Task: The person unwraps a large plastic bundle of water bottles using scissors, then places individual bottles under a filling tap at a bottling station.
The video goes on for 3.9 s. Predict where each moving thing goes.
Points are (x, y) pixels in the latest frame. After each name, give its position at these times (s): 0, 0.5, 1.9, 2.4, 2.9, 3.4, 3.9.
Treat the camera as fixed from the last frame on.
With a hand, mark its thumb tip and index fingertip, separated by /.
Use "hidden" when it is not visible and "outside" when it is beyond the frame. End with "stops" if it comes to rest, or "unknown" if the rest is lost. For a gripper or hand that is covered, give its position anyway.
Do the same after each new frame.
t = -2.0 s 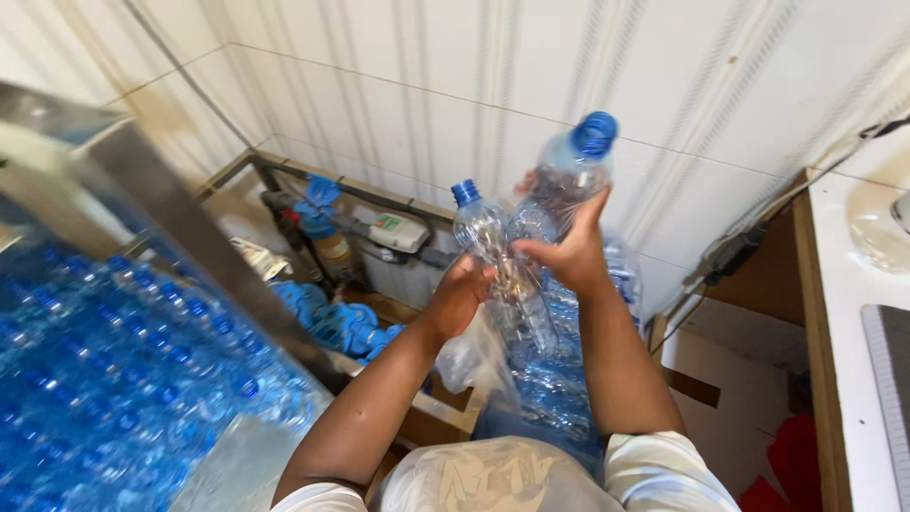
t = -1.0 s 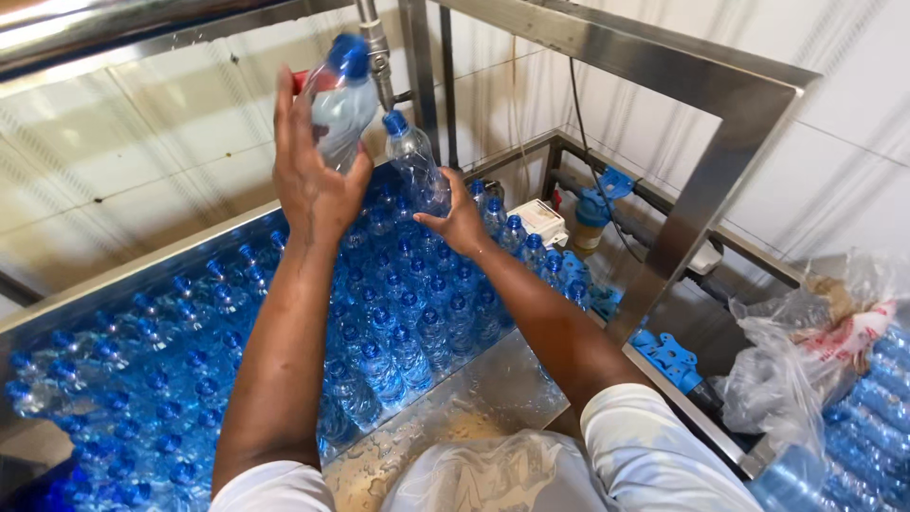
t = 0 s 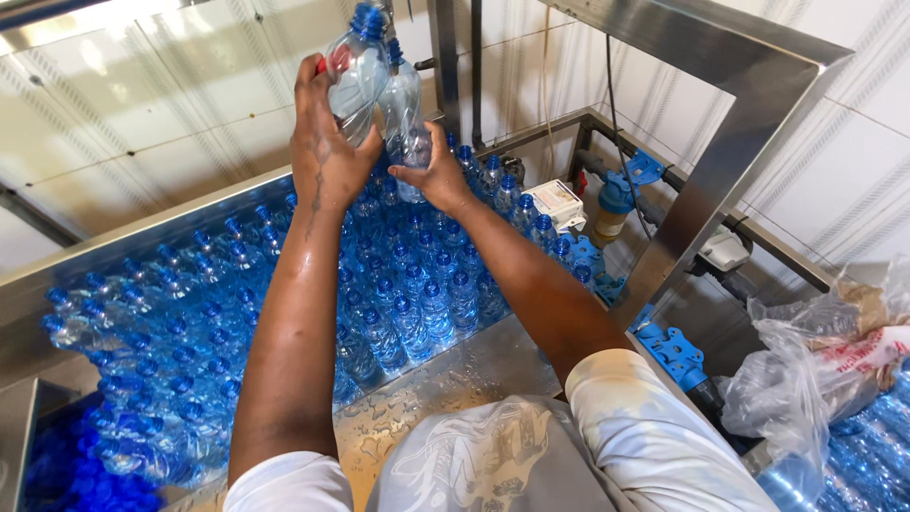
clear blue-necked plastic bottle: (404, 111) (406, 85) (410, 119) (411, 117) (407, 119) (370, 132) (384, 124)
clear blue-necked plastic bottle: (357, 80) (398, 153) (592, 324) (581, 233) (472, 113) (429, 112) (441, 121)
left hand: (383, 115)/(337, 61) (438, 176)/(402, 137) (447, 113)/(430, 114) (454, 115)/(434, 118) (443, 111)/(410, 113) (405, 135)/(373, 139) (414, 127)/(363, 112)
right hand: (369, 166)/(407, 109) (387, 148)/(410, 102) (601, 362)/(590, 310) (557, 282)/(571, 234) (457, 161)/(488, 92) (412, 151)/(441, 85) (425, 161)/(450, 94)

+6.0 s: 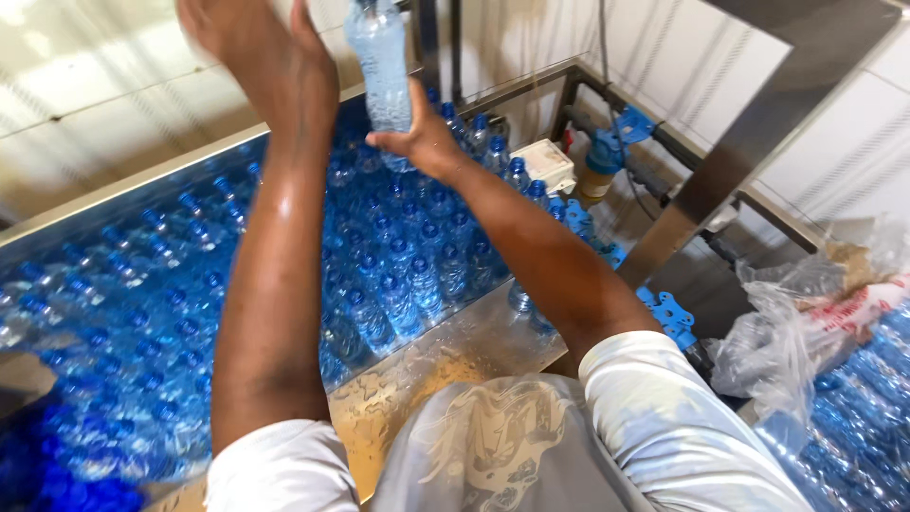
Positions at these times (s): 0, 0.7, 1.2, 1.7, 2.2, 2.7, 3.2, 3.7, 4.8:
clear blue-necked plastic bottle: (384, 78) (393, 89) (390, 82) (385, 74) (390, 70) (399, 77) (387, 65) (377, 63) (371, 50)
right hand: (347, 135)/(384, 61) (523, 337)/(516, 332) (525, 323)/(521, 308) (506, 316)/(504, 304) (504, 312)/(504, 293) unknown

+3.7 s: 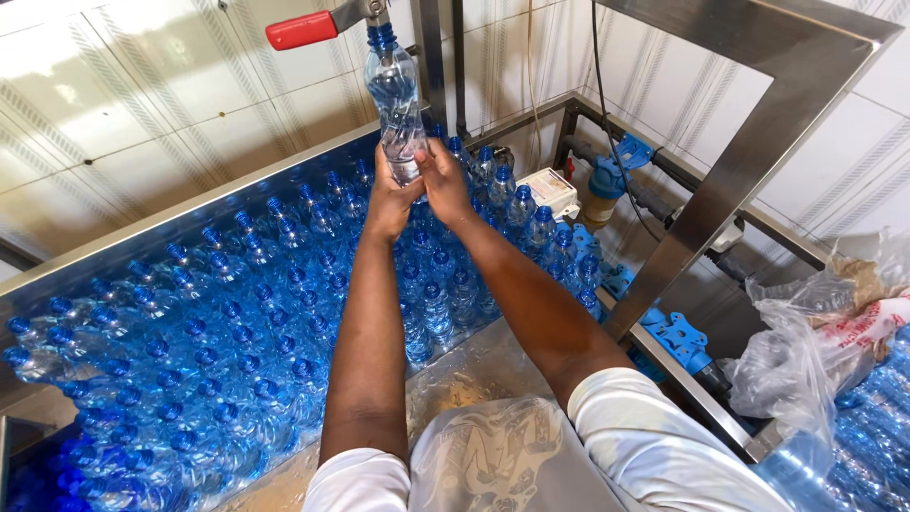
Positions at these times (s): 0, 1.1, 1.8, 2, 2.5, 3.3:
red tap lever handle: (301, 30) (301, 30) (301, 30) (301, 30) (321, 39) (327, 41)
left hand: (454, 161)/(405, 100) (433, 80)/(403, 76) (429, 83)/(364, 64) (337, 29)/outside (336, 18)/outside (333, 78)/(269, 37)
right hand: (407, 128)/(390, 129) (421, 108)/(396, 118) (374, 165)/(395, 101) (372, 168)/(394, 111) (375, 168)/(400, 117) (388, 178)/(411, 136)

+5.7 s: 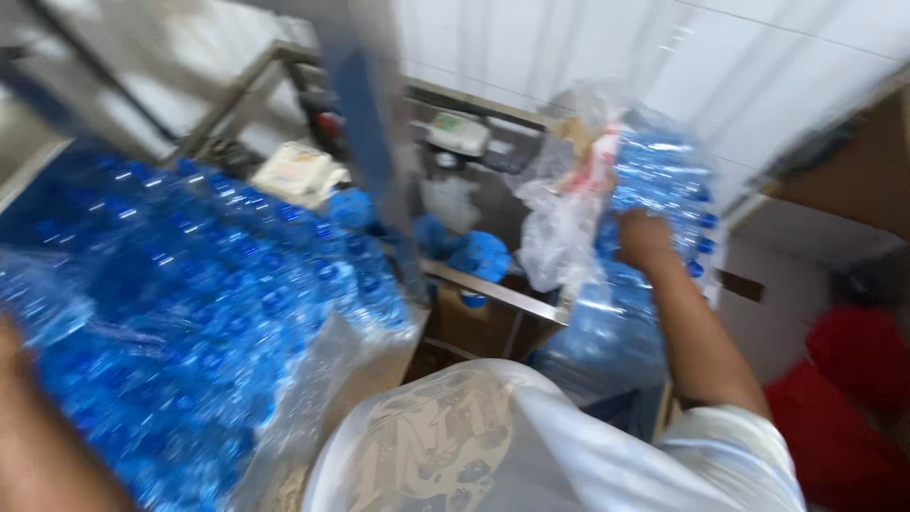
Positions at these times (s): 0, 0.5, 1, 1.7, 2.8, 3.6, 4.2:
clear blue-necked plastic bottle: (40, 299) outside (47, 311) (267, 334) (285, 274) (313, 277) (304, 271)
clear blue-necked plastic bottle: hidden hidden (80, 187) (25, 231) (2, 258) outside outside
left hand: outside (25, 200)/outside (138, 302)/(82, 309) (299, 332)/(258, 320) (315, 283)/(275, 270) (334, 282)/(298, 253) (323, 281)/(276, 256)
right hand: (622, 253)/(621, 222) (585, 226)/(559, 253) (138, 276)/(140, 189) (3, 299)/(18, 201) (7, 306)/outside (9, 304)/outside (1, 307)/outside

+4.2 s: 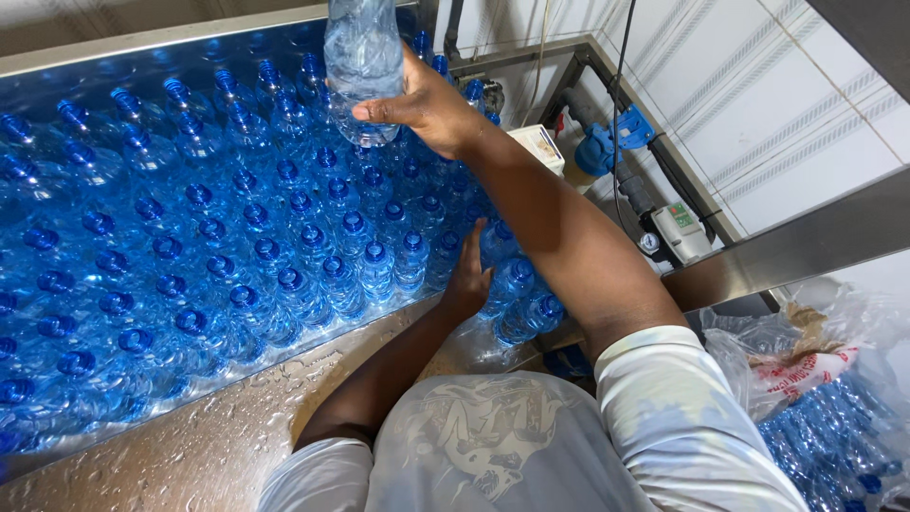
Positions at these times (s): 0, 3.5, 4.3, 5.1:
clear blue-necked plastic bottle: (364, 71) (372, 56) (422, 349) (421, 343)
right hand: (340, 117)/(339, 33) (330, 116)/(383, 60) (389, 388)/(410, 325) (410, 383)/(417, 306)

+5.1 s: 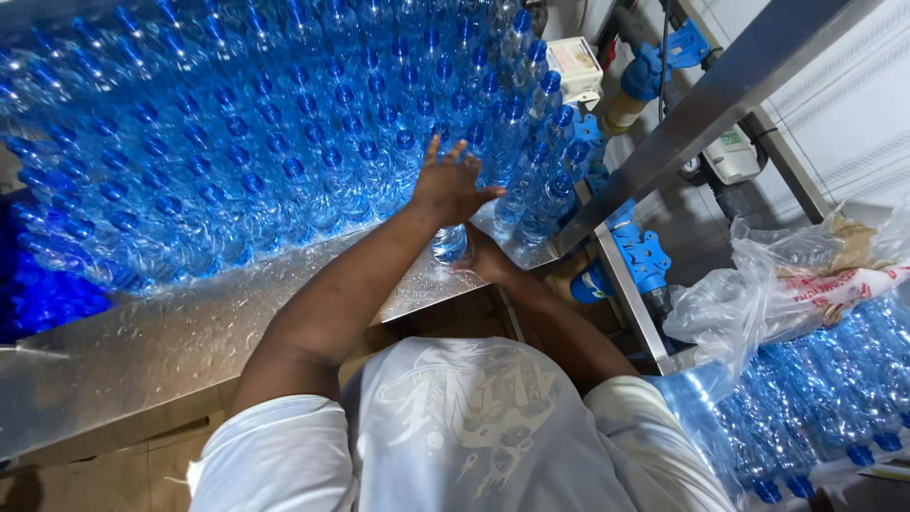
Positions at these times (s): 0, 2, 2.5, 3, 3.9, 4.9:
clear blue-necked plastic bottle: (449, 239) outside outside outside hidden hidden
right hand: (437, 273)/(447, 206) (390, 39)/outside outside (381, 47)/outside (611, 387)/(632, 354) (760, 471)/(791, 460)

